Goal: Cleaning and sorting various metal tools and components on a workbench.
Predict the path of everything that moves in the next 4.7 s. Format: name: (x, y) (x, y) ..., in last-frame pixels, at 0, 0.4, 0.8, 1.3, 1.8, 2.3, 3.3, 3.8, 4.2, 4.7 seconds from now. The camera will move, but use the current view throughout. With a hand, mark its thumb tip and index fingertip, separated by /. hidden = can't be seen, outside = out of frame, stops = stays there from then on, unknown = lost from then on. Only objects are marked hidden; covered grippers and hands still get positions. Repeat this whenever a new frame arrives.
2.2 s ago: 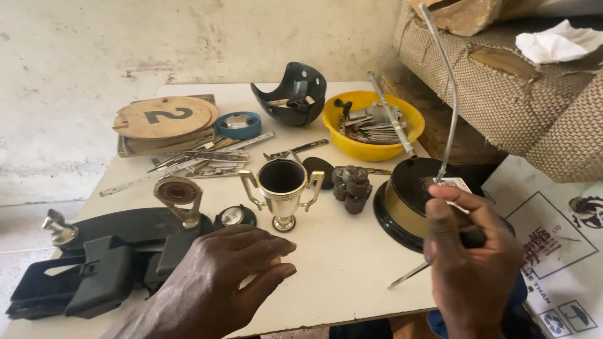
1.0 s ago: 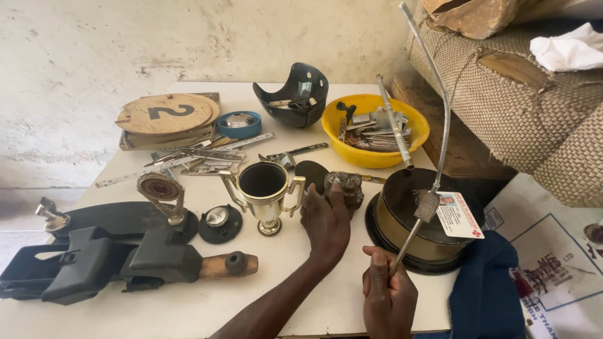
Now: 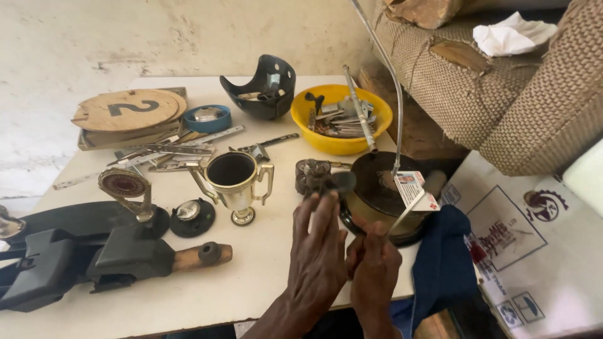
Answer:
black ribbed plastic disc: (334, 185) (325, 214) (322, 241) (295, 235) (289, 248) (286, 249) (294, 304) outside outside outside
metal rod with ribbed head: (409, 208) (388, 203) (374, 209) (325, 218) (332, 147) hidden hidden hidden hidden hidden
blue denim cloth: (443, 264) (443, 264) (443, 264) (443, 264) (443, 264) (443, 264) (425, 286) outside outside outside
left hand: (342, 230)/(337, 200) (321, 272)/(320, 250) (329, 277)/(290, 209) (303, 252)/(280, 194) (268, 235)/(279, 210) (264, 233)/(285, 215) (237, 287)/(297, 263) outside/(290, 337) outside outside
right hand: (379, 222)/(351, 216) (346, 222)/(354, 248) (345, 247)/(345, 266) (309, 253)/(330, 302) (337, 150)/(333, 146) (334, 170)/(345, 154) (428, 238)/(456, 223) outside outside outside

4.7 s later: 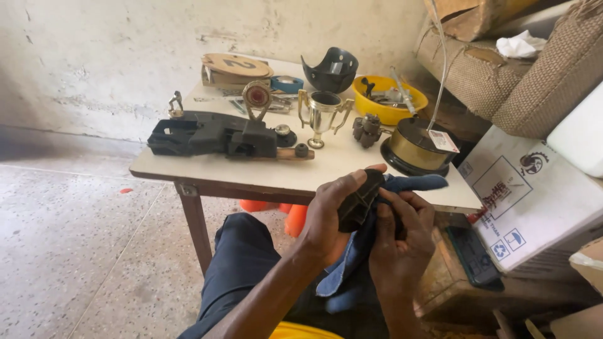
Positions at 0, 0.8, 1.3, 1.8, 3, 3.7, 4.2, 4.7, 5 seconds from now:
black ribbed plastic disc: (359, 201) (359, 227) (340, 210) hidden (332, 194) (329, 195) (325, 196) (340, 194) (353, 193)
blue denim cloth: (363, 235) (382, 245) (347, 265) (341, 232) (344, 253) (328, 276) (329, 269) (333, 265) (340, 264)
left hand: (359, 175)/(385, 169) (360, 202)/(383, 202) (334, 180)/(361, 178) (331, 176)/(366, 184) (311, 172)/(349, 168) (344, 197)/(345, 159) (315, 169)/(339, 151) (322, 170)/(353, 159) (337, 163)/(367, 157)
right hand: (385, 205)/(382, 192) (397, 206)/(414, 199) (355, 235)/(364, 215) (332, 232)/(351, 198) (378, 235)/(387, 212) (341, 248)/(355, 201) (352, 264)/(334, 233) (352, 258)/(383, 209) (369, 257)/(394, 205)

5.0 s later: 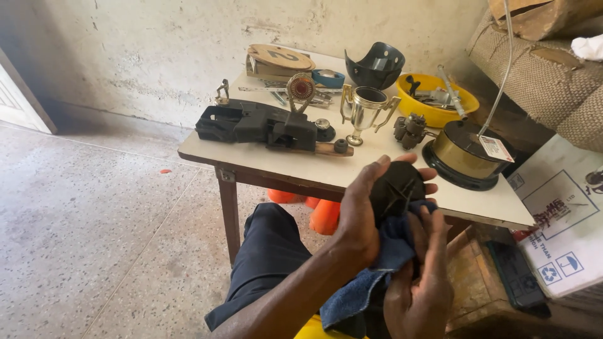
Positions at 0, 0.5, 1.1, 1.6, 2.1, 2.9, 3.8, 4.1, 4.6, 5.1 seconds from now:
black ribbed plastic disc: (397, 193) (411, 211) hidden hidden (389, 213) (383, 213) (400, 225) (392, 219) (380, 208) (374, 203)
blue denim cloth: (382, 264) (451, 266) (418, 239) (409, 244) (440, 235) (415, 256) (406, 275) (382, 278) (378, 288) (366, 275)
left hand: (383, 161)/(415, 157) (413, 174)/(436, 183) (406, 175)/(418, 223) (408, 172)/(422, 213) (362, 159)/(412, 181) (367, 161)/(407, 182) (403, 189)/(425, 210) (398, 179)/(410, 199) (374, 163)/(407, 181) (349, 160)/(394, 171)
right hand: (409, 260)/(443, 210) (469, 240)/(492, 217) (436, 237)/(443, 199) (426, 261)/(432, 208) (462, 216)/(485, 193) (415, 229)/(431, 204) (415, 262)/(406, 235) (370, 268)/(384, 218) (368, 284)/(371, 244) (364, 265)/(367, 231)

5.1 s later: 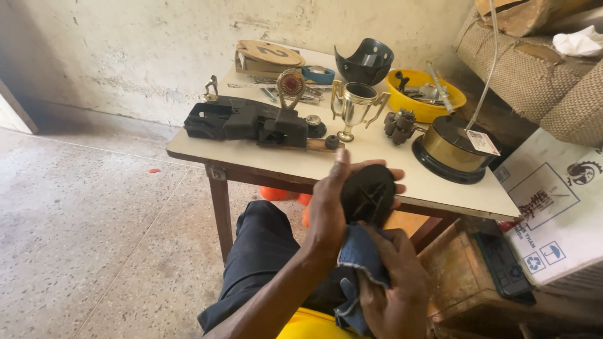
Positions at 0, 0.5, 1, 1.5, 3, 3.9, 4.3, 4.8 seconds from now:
black ribbed plastic disc: (367, 196) (385, 206) (390, 214) (378, 204) (365, 199) (361, 198) (370, 204) (384, 209)
blue denim cloth: (360, 268) (386, 268) (380, 275) (385, 275) (389, 229) (383, 226) (385, 244) (398, 238)
left hand: (341, 153)/(386, 164) (373, 166)/(408, 178) (388, 187)/(415, 189) (349, 161)/(391, 161) (382, 195)/(373, 176) (366, 182)/(364, 174) (380, 191)/(380, 182) (385, 194)/(384, 184)
right hand: (358, 259)/(361, 224) (383, 241)/(396, 229) (383, 241)/(379, 243) (394, 227)/(388, 219) (389, 227)/(418, 190) (400, 223)/(406, 196) (382, 230)/(396, 205) (423, 223)/(413, 235)

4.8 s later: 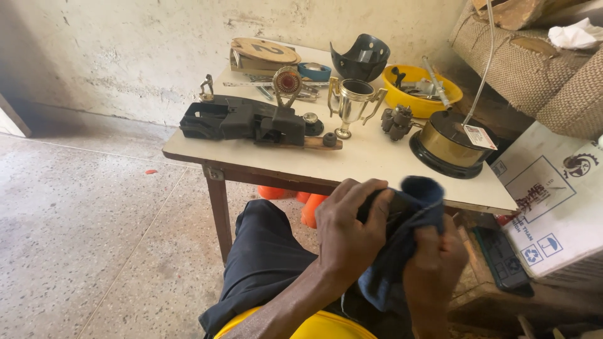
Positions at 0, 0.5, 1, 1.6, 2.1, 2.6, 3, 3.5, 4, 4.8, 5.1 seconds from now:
black ribbed plastic disc: (386, 209) (399, 235) (372, 215) (345, 195) (354, 200) (368, 210) (379, 218) (374, 218) (379, 220) (383, 226) (384, 224)
blue denim cloth: (400, 237) (408, 216) (388, 233) (354, 248) (356, 263) (357, 237) (372, 277) (367, 281) (377, 276) (381, 278) (406, 266)
left hand: (387, 193)/(385, 184) (405, 197)/(420, 191) (390, 186)/(404, 177) (334, 161)/(374, 153) (344, 168)/(382, 168) (370, 182)/(374, 202) (369, 179)/(379, 199) (366, 177)/(378, 198) (393, 197)/(396, 209) (397, 200)/(400, 211) (385, 191)/(377, 217)
right hand: (425, 222)/(415, 234) (412, 212)/(396, 204) (384, 250)/(401, 208) (367, 257)/(357, 230) (380, 265)/(368, 228) (348, 262)/(370, 220) (407, 226)/(397, 216) (394, 233)/(385, 227) (401, 232)/(420, 212) (401, 230)/(396, 229) (438, 218)/(450, 214)

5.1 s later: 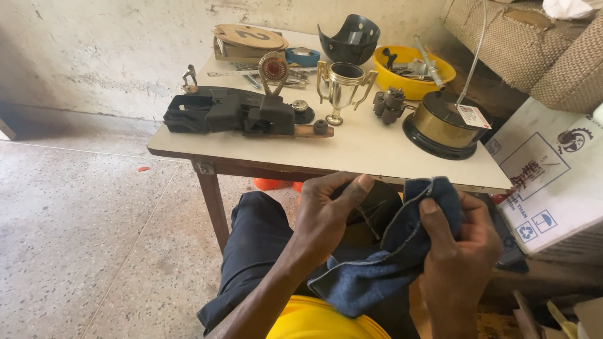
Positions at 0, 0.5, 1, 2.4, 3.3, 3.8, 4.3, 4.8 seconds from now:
black ribbed plastic disc: (370, 211) (367, 205) (356, 196) (346, 190) (354, 199) (345, 195) (345, 190) (353, 197)
blue denim cloth: (396, 252) (363, 274) (372, 266) (348, 265) (357, 260) (355, 261) (361, 260) (348, 269)
left hand: (371, 177)/(364, 204) (366, 177)/(372, 188) (334, 162)/(356, 163) (322, 157)/(354, 146) (355, 185)/(370, 159) (343, 178)/(362, 154) (331, 167)/(353, 148) (354, 181)/(367, 150)
right hand: (426, 202)/(439, 197) (376, 239)/(368, 216) (384, 226)/(388, 213) (356, 242)/(350, 220) (348, 237)/(350, 194) (348, 249)/(341, 217) (371, 239)/(385, 221) (343, 240)/(344, 191)

